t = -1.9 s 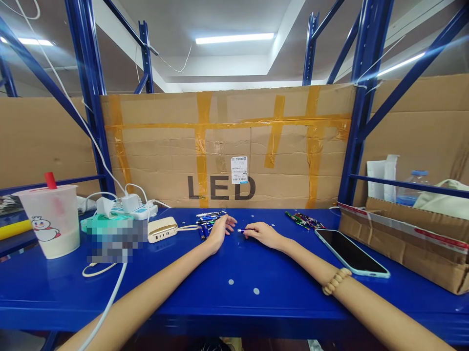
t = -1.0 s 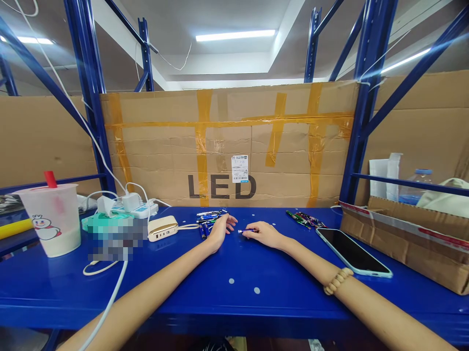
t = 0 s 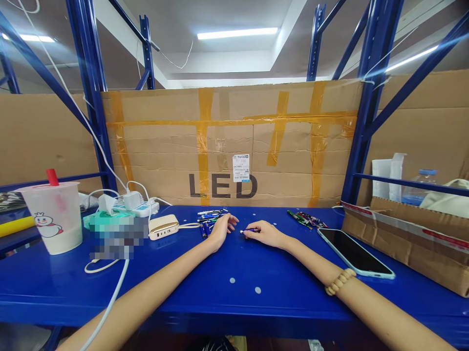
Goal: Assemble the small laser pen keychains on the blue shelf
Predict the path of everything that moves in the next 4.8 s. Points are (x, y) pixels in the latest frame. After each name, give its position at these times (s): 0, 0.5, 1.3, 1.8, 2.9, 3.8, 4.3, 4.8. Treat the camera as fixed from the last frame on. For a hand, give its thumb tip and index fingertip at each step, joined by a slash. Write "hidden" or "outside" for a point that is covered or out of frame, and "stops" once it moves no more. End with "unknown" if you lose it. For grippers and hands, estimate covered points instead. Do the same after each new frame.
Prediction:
purple laser pen keychain: (251, 230) (251, 230) (248, 227) (240, 229) (231, 223) hidden hidden hidden
left hand: (230, 212)/(238, 223) (230, 212)/(238, 222) (240, 226)/(244, 220) (240, 232)/(246, 230) (230, 223)/(232, 224) (231, 230)/(235, 229) (228, 232)/(232, 229) (230, 235)/(235, 233)
right hand: (243, 231)/(244, 239) (243, 232)/(244, 240) (248, 231)/(237, 223) (260, 222)/(265, 214) (279, 218)/(280, 213) (274, 224)/(276, 218) (268, 233)/(271, 227) unknown

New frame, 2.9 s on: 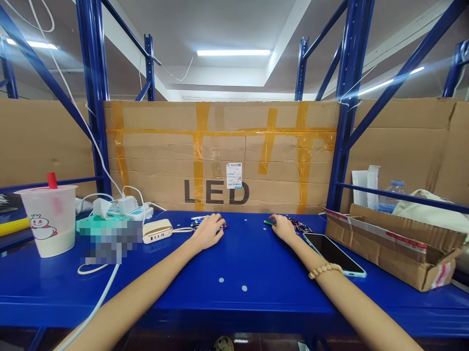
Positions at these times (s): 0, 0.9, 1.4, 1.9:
left hand: (222, 227)/(224, 228) (222, 234)/(226, 234) (220, 236)/(224, 233) (222, 238)/(226, 237)
right hand: (268, 223)/(270, 219) (264, 229)/(266, 223) (257, 237)/(261, 232) unknown

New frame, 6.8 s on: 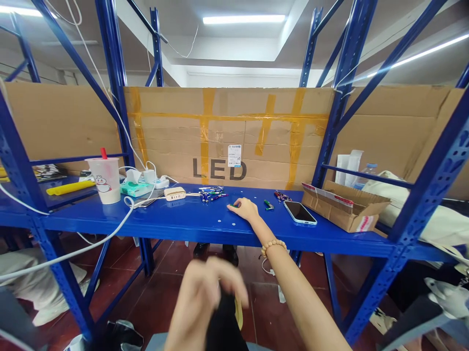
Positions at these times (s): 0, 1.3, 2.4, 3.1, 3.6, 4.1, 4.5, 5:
left hand: (226, 260)/(232, 256) (228, 189)/(233, 193) (220, 187)/(230, 189) (220, 188)/(233, 194) (228, 189)/(233, 195) (229, 190)/(232, 194) stops

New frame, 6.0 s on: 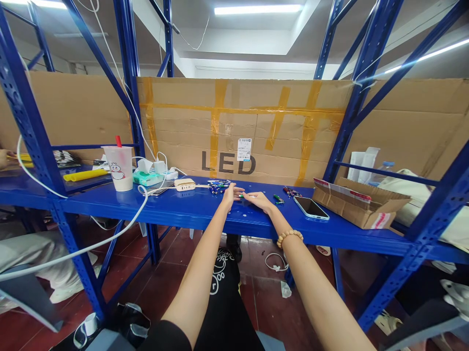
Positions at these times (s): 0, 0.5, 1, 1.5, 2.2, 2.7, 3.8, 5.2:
green laser pen keychain: (278, 199) (278, 199) (278, 199) (278, 199) (278, 199) (278, 199) (278, 199) (263, 194)
left hand: (240, 183)/(243, 188) (239, 183)/(243, 187) (239, 183)/(243, 187) (240, 184)/(243, 188) (240, 184)/(243, 187) (241, 184)/(243, 188) (241, 184)/(243, 188) (237, 193)/(233, 189)

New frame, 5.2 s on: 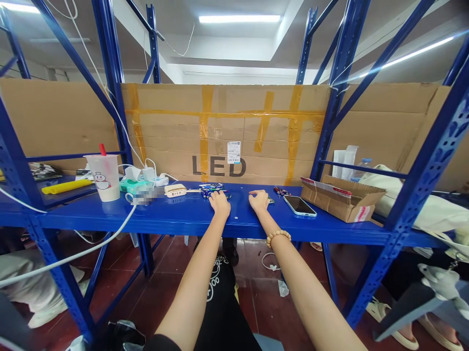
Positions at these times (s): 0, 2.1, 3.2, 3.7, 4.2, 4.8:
green laser pen keychain: (227, 198) (209, 199) stops
green laser pen keychain: (254, 195) (247, 198) (246, 198) (245, 199) (244, 199) (237, 193)

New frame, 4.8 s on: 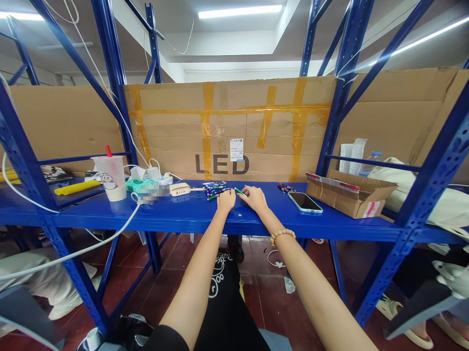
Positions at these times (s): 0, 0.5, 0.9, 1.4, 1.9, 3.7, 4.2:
green laser pen keychain: (240, 191) (240, 191) (248, 182) (245, 185) (241, 193) (239, 198) (240, 197)
right hand: (238, 194)/(242, 195) (238, 191)/(241, 193) (248, 183)/(246, 185) (241, 187)/(243, 187) (239, 195)/(240, 194) stops

